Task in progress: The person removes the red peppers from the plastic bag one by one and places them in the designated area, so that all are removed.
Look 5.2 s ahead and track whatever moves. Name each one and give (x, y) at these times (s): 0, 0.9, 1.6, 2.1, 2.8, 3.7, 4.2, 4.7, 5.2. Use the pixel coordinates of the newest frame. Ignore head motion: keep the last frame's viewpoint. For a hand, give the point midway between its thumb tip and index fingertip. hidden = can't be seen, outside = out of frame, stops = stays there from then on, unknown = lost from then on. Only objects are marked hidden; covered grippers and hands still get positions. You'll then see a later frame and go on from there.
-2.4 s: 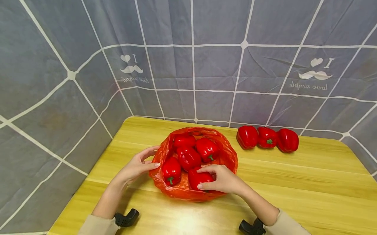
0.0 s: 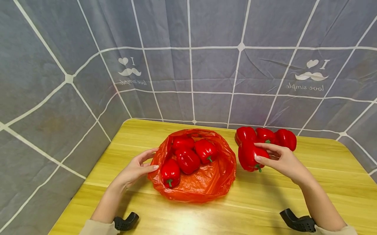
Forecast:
red bell pepper: (253, 157) (254, 167) (251, 162) (249, 162) (249, 160) stops
right hand: (254, 152) (255, 162) (250, 158) (248, 155) (250, 152) (230, 139) (215, 143) (209, 143) (207, 145)

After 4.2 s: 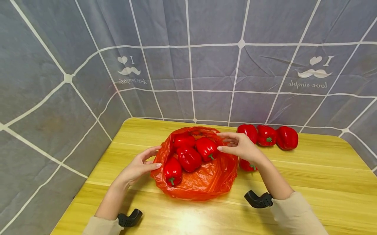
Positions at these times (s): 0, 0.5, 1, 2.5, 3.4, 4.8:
red bell pepper: (207, 149) (207, 149) (207, 149) (208, 147) (210, 147) (228, 143)
right hand: (216, 142) (210, 143) (208, 144) (204, 148) (207, 147) (230, 141)

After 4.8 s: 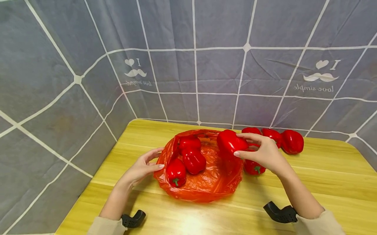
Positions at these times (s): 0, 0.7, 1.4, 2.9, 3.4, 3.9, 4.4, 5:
red bell pepper: (232, 145) (249, 138) (272, 143) (287, 159) (281, 164) (278, 161) stops
right hand: (234, 144) (252, 138) (278, 143) (291, 159) (285, 164) (281, 160) (277, 158) (278, 156)

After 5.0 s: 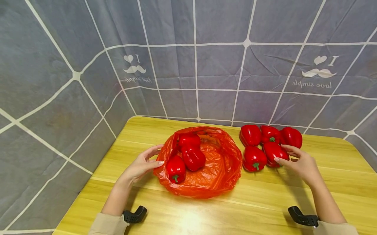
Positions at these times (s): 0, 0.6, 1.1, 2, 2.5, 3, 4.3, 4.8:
right hand: (278, 153) (271, 142) (249, 138) (210, 150) (196, 156) (194, 157) (195, 158) (197, 159)

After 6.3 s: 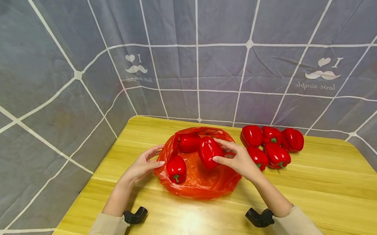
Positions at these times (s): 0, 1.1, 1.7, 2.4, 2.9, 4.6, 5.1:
red bell pepper: (211, 153) (251, 151) (274, 147) (300, 154) (304, 159) hidden (301, 164)
right hand: (212, 150) (255, 145) (281, 143) (305, 149) (310, 154) unknown

